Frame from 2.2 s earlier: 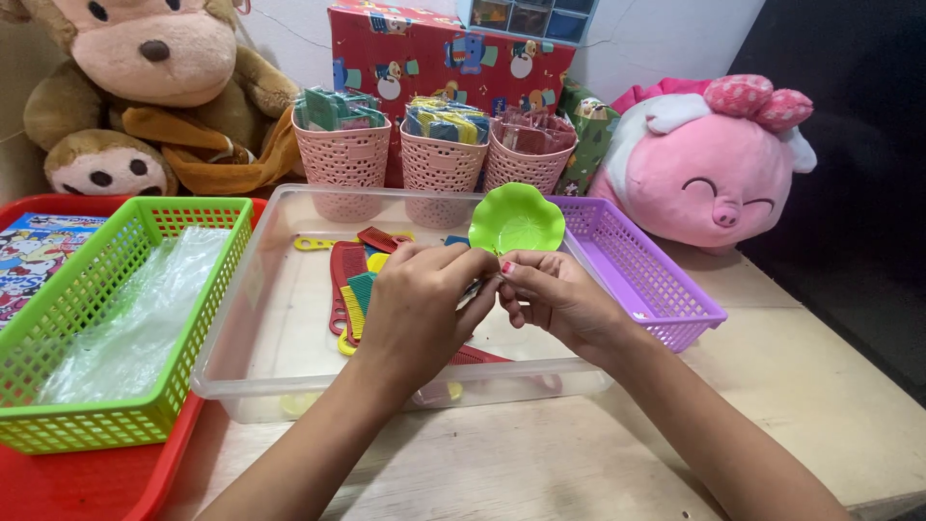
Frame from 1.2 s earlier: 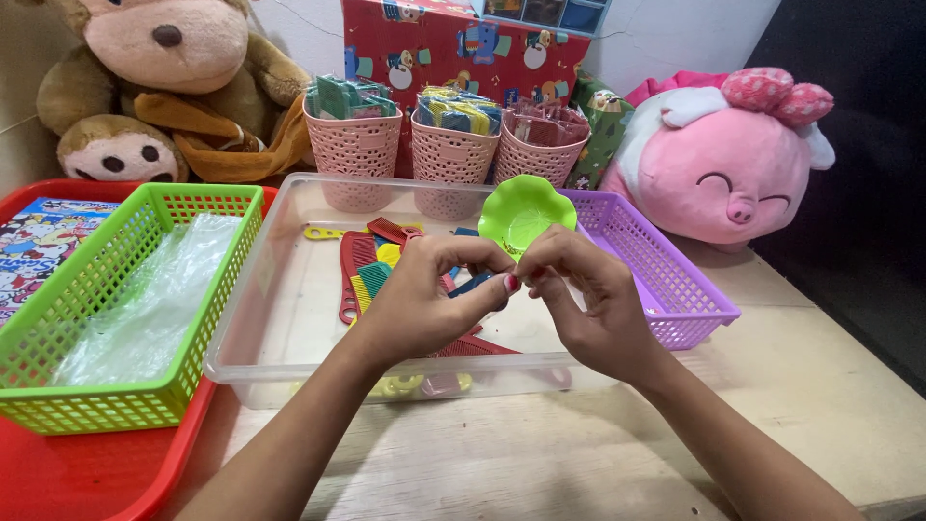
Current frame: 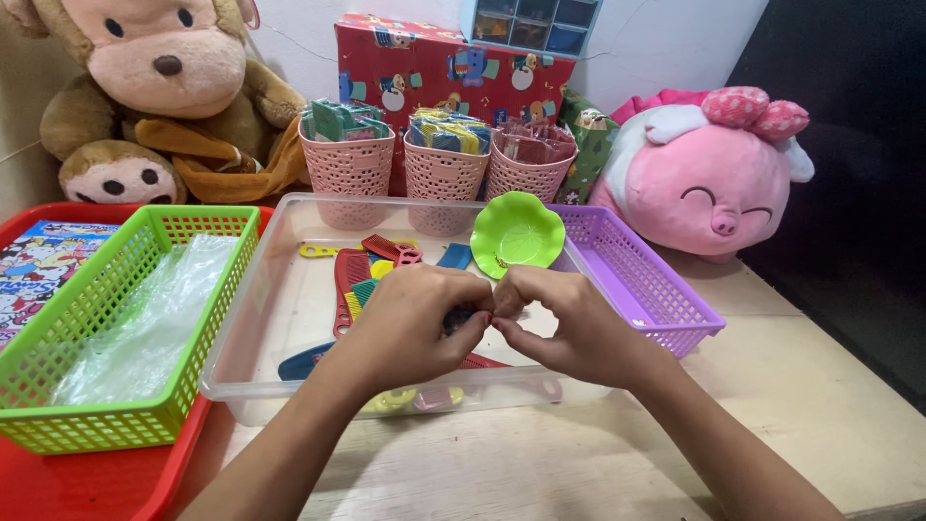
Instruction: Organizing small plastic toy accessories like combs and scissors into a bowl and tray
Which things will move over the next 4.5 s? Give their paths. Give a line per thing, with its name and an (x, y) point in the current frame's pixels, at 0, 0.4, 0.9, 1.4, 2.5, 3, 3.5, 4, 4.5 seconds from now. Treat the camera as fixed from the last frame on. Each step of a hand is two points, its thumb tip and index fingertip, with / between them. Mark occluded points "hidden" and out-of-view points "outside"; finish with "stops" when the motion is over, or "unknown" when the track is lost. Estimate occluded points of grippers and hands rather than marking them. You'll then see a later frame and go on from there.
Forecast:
blue comb in clear plastic sleeve: (391, 336) (437, 323) (464, 306) hidden (424, 320) (437, 313) (441, 298) (458, 255) (478, 220)
left hand: (481, 320)/(478, 328) (479, 316)/(483, 334) (491, 293)/(483, 304) (498, 293)/(487, 302) (502, 298)/(500, 300) (501, 291)/(505, 310) (485, 291)/(490, 303) (549, 331)/(568, 333) (524, 332)/(535, 302)
right hand: (494, 322)/(505, 318) (489, 313)/(503, 334) (506, 293)/(502, 296) (504, 299)/(493, 306) (522, 288)/(513, 284) (516, 300)/(510, 298) (502, 295)/(493, 298) (520, 261)/(519, 304) (508, 342)/(491, 222)

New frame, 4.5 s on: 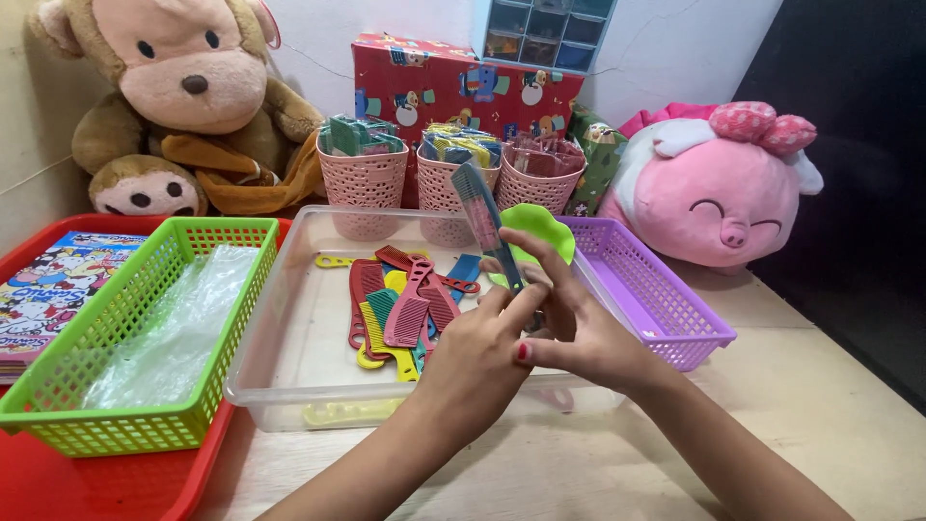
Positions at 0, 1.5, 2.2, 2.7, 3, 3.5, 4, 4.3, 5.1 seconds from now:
blue comb in clear plastic sleeve: (488, 232) (462, 250) (457, 271) (460, 275) (462, 273) stops
left hand: (532, 341)/(543, 312) (519, 349)/(529, 330) (520, 363)/(527, 336) (518, 368)/(526, 339) (520, 364)/(532, 332) (517, 370)/(520, 355) (514, 363)/(522, 345) stops
right hand: (517, 350)/(501, 233) (503, 381)/(493, 351) (500, 372)/(483, 362) (506, 373)/(490, 362) (506, 371)/(490, 362) (501, 367)/(487, 354) (503, 369)/(486, 359) stops

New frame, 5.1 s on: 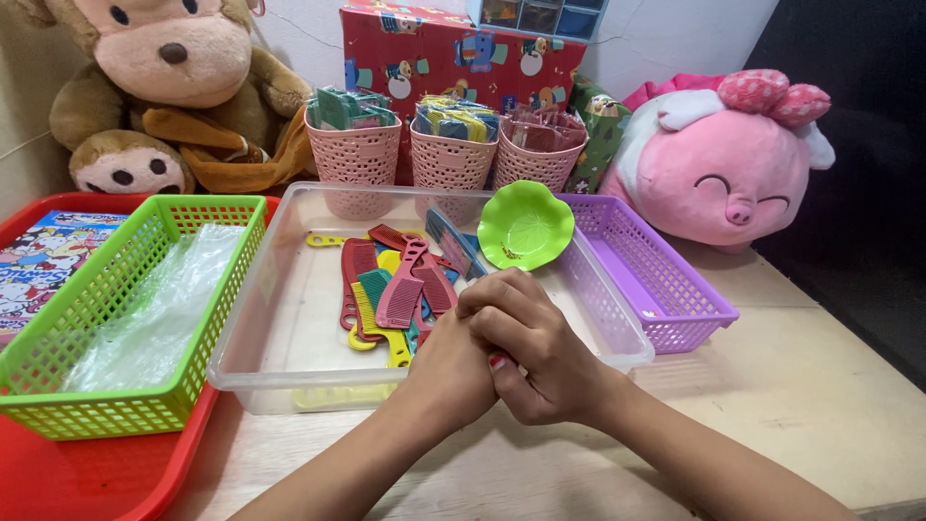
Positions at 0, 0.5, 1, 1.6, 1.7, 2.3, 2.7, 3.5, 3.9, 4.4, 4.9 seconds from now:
blue comb in clear plastic sleeve: (459, 249) (458, 252) (474, 221) (455, 244) (456, 246) (472, 221) (475, 222) (457, 228) (460, 234) (458, 227) (494, 229)
left hand: (509, 344)/(514, 323) (509, 343)/(513, 321) (513, 343)/(519, 323) (513, 350)/(523, 312) (511, 347)/(520, 311) (513, 337)/(522, 318) (514, 326)/(519, 315) (510, 325)/(525, 302) (523, 323)/(528, 310) (524, 328)/(530, 314) (547, 338)/(538, 332)
right hand: (491, 353)/(480, 349) (493, 358)/(492, 361) (497, 387)/(497, 360) (492, 357)/(476, 356) (492, 353)/(479, 355) (501, 365)/(505, 348) (490, 341)/(486, 342) (494, 325)/(492, 334) (530, 306)/(524, 316) (494, 353)/(487, 344) (571, 278)/(558, 290)

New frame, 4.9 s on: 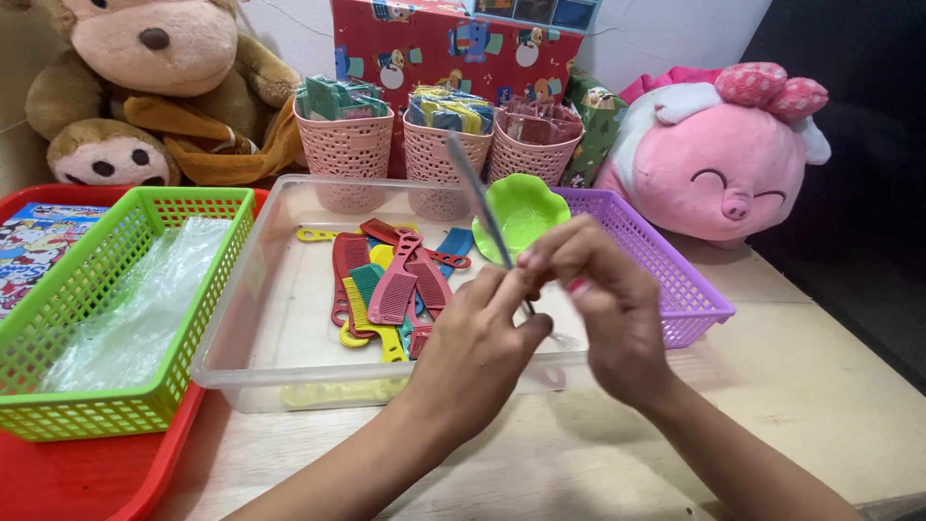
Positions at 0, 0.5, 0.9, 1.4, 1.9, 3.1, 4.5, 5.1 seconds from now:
blue comb in clear plastic sleeve: (488, 221) (546, 224) (560, 201) (545, 112) (450, 21) hidden hidden hidden
pink comb: (395, 281) (395, 281) (395, 281) (395, 281) (395, 281) (395, 281) (395, 281) (402, 322)
left hand: (542, 334)/(533, 328) (552, 317)/(574, 299) (464, 237)/(451, 206) (430, 159)/(426, 135) (446, 56)/outside (443, 106)/(448, 53) (382, 221)/(391, 208) (385, 276)/(369, 256)
right hand: (567, 273)/(553, 285) (588, 207)/(525, 204) (590, 198)/(585, 191) (560, 114)/(556, 97) (453, 48)/(447, 11) (448, 114)/(463, 30) (450, 173)/(415, 119) (383, 291)/(391, 280)

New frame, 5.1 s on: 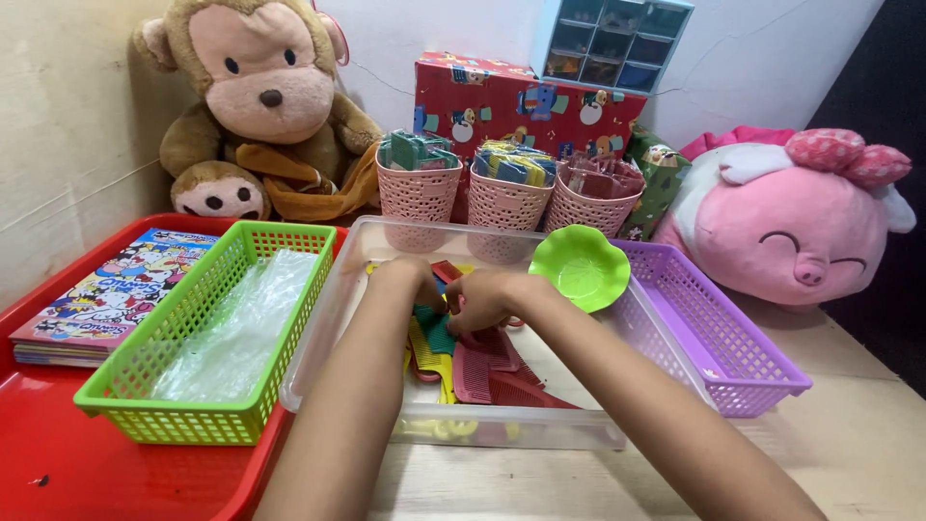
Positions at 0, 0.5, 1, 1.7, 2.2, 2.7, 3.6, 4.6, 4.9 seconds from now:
yellow comb with ring handle: (422, 344) (425, 344) (423, 345) (494, 245) (509, 289) (517, 297) (525, 305) stops
left hand: (450, 313)/(433, 292) (433, 273)/(421, 259) (423, 222)/(431, 214) (466, 164)/(448, 145) (501, 221)/(500, 223) (496, 223)/(500, 227) (515, 238)/(516, 249) (523, 247)/(526, 254) (523, 249)/(523, 258)
right hand: (447, 328)/(454, 317) (407, 354)/(419, 275) (424, 387)/(410, 309) (468, 254)/(503, 150) (502, 337)/(495, 308) (514, 345)/(494, 336) (514, 349)/(502, 349) (515, 350)/(499, 343) (517, 352)/(497, 341)

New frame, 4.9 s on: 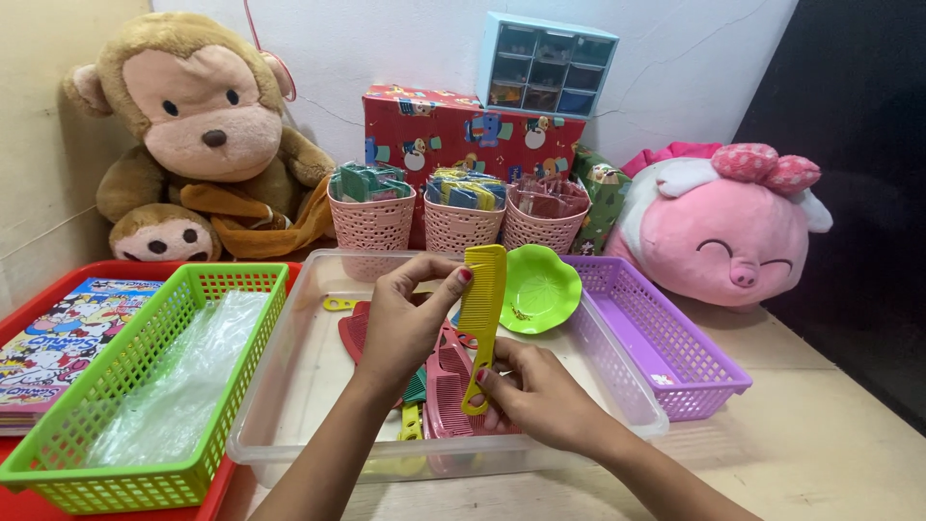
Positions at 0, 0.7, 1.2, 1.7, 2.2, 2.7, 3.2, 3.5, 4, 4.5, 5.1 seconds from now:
left hand: (469, 270)/(471, 278) (474, 274)/(478, 280) (474, 276)/(478, 283) (476, 276)/(480, 283) (478, 280)/(482, 285) (480, 285)/(480, 290) (480, 286)/(480, 290) (477, 284)/(479, 289) (477, 289)/(479, 291) stops
right hand: (473, 371)/(454, 362) (472, 371)/(456, 365) (474, 371)/(457, 364) (474, 369)/(457, 362) (477, 368)/(467, 368) (474, 368)/(459, 364) (476, 364)/(470, 366) (484, 358)/(474, 360) stops

